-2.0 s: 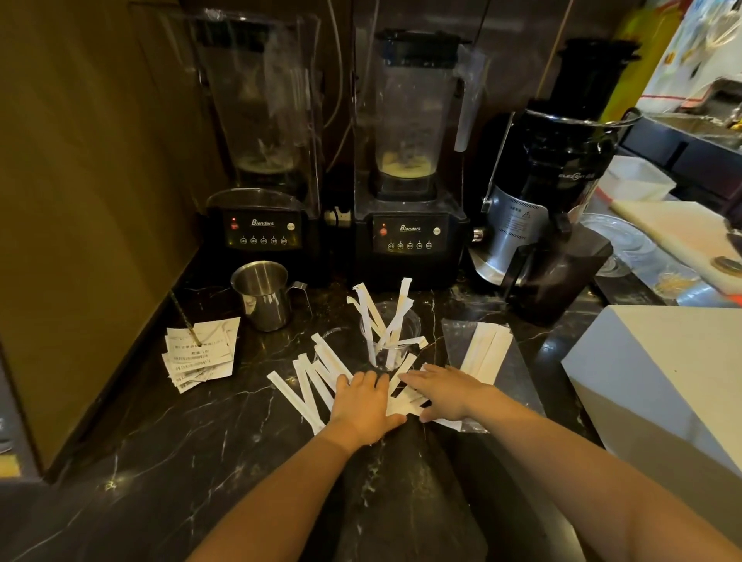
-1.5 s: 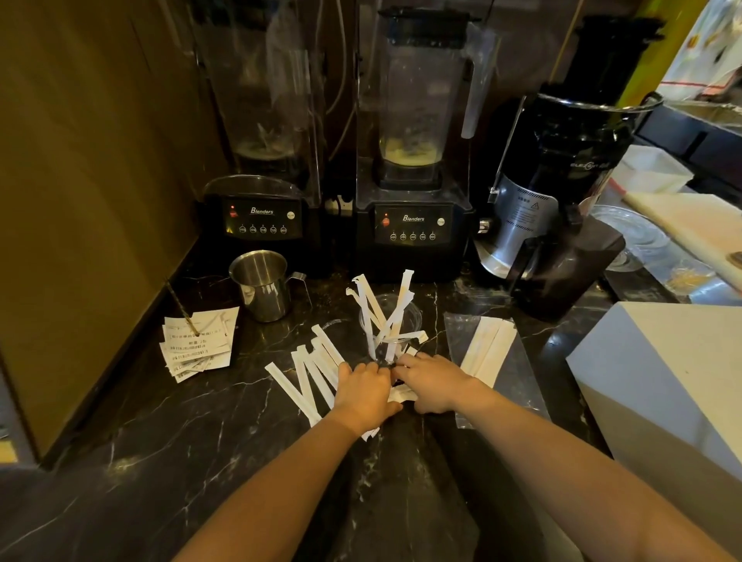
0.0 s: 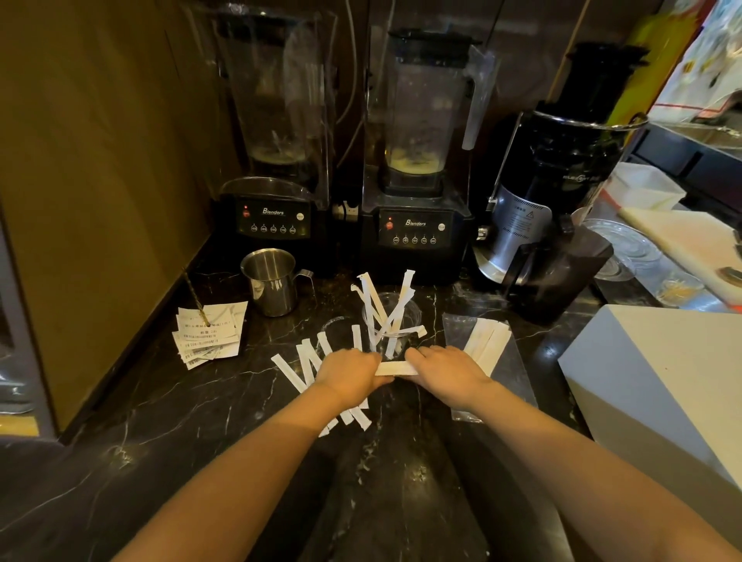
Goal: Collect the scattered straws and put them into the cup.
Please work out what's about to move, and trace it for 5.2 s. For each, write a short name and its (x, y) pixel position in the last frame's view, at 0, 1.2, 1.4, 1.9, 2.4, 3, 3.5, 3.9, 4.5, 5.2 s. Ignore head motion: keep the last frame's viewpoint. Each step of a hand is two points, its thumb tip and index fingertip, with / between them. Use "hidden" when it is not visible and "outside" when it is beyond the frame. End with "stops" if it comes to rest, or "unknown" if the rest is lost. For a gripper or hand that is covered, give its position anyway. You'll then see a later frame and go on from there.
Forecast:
bunch of paper-wrapped straws: (395, 369) (294, 347) (278, 349) (249, 376) (240, 386) (250, 390) (262, 378) (283, 345) (324, 323) (364, 328)
bunch of paper-wrapped straws: (315, 371) (315, 371) (315, 371) (316, 385) (313, 378) (320, 381) (326, 364) (307, 331) (326, 326) (360, 326)
left hand: (393, 371)/(373, 359) (304, 317)/(311, 328) (281, 314)/(283, 325) (261, 328)/(258, 347) (255, 338)/(249, 361) (266, 345)/(259, 363) (280, 337)/(278, 349) (303, 301)/(318, 306) (347, 298)/(353, 306) (395, 333)/(385, 335)
right hand: (401, 367)/(405, 354) (281, 379)/(272, 379) (274, 387)/(274, 379) (306, 394)/(361, 362) (310, 389)/(351, 363) (343, 383)/(348, 373) (340, 377)/(348, 372) (310, 335)/(313, 342) (317, 345)/(329, 333) (348, 350)/(351, 324)

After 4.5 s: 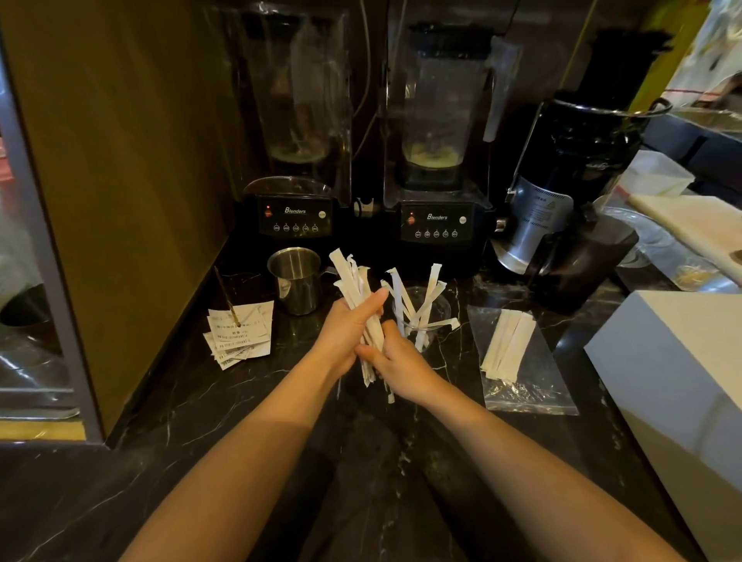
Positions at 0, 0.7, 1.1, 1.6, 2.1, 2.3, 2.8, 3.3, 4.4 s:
bunch of paper-wrapped straws: (363, 319) (400, 323) (405, 342) (408, 314) (444, 219) (439, 235) (421, 287) (422, 296) (418, 296)
bunch of paper-wrapped straws: (371, 321) (401, 322) (406, 340) (408, 313) (444, 219) (439, 235) (421, 286) (422, 296) (418, 296)
left hand: (384, 293)/(390, 300) (431, 326)/(424, 328) (433, 343)/(432, 318) (428, 306)/(436, 286) (460, 199)/(469, 180) (453, 214)/(461, 196) (436, 249)/(440, 230) (424, 254)/(437, 238) (509, 299)/(512, 254)
right hand: (355, 341)/(364, 328) (383, 344)/(382, 319) (384, 362)/(383, 330) (390, 315)/(380, 302) (426, 225)/(414, 216) (421, 236)/(410, 227) (414, 258)/(409, 249) (427, 254)/(422, 242) (508, 284)/(533, 248)

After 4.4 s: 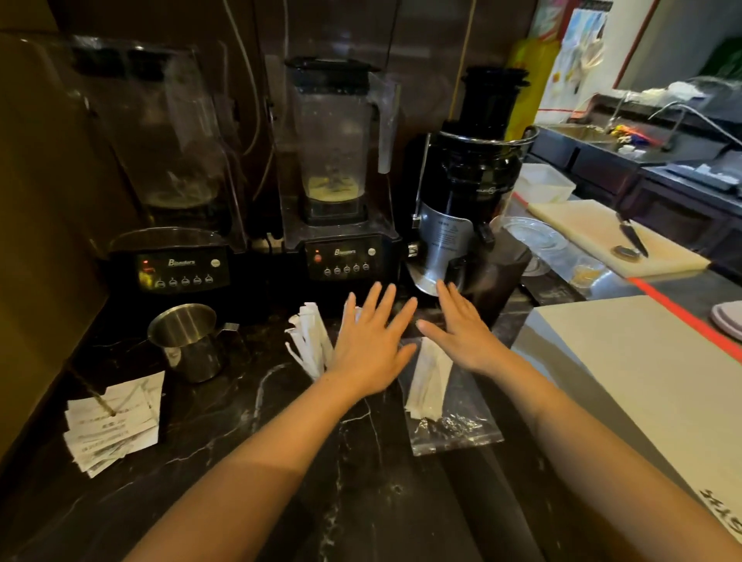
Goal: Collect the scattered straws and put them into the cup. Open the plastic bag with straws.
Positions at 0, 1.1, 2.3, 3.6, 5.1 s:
clear plastic zip bag: (446, 396) (441, 388) (311, 511) (293, 505) (273, 437)
flat stack of paper-wrapped straws: (430, 379) (438, 377) (318, 493) (304, 503) (280, 440)
left hand: (416, 338)/(413, 290) (429, 430)/(435, 416) (333, 399)/(345, 427) (300, 421)/(306, 445) (219, 385)/(199, 400)
right hand: (415, 321)/(436, 278) (462, 425)/(477, 410) (313, 389)/(311, 413) (287, 441)/(285, 458) (336, 399)/(349, 419)

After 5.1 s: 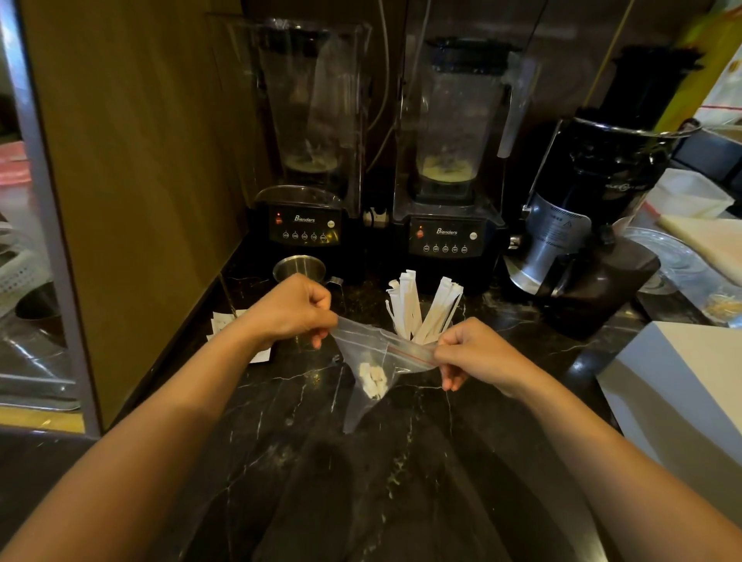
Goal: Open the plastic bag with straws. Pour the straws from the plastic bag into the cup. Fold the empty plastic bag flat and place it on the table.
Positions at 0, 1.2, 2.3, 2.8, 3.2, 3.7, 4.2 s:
clear plastic zip bag: (377, 369) (382, 344) (433, 243) (432, 265) (438, 235) (485, 183) (571, 263)
flat stack of paper-wrapped straws: (373, 379) (375, 331) (445, 225) (429, 308) stops
left hand: (335, 319)/(323, 324) (349, 239)/(326, 223) (437, 244)/(448, 206) (435, 256)/(445, 214) (430, 215)/(447, 200) (471, 166)/(488, 151) (539, 269)/(514, 208)
right hand: (429, 357)/(440, 374) (368, 299)/(349, 294) (439, 219)/(448, 179) (437, 239)/(455, 192) (450, 218)/(470, 171) (525, 199)/(511, 199) (613, 275)/(599, 293)

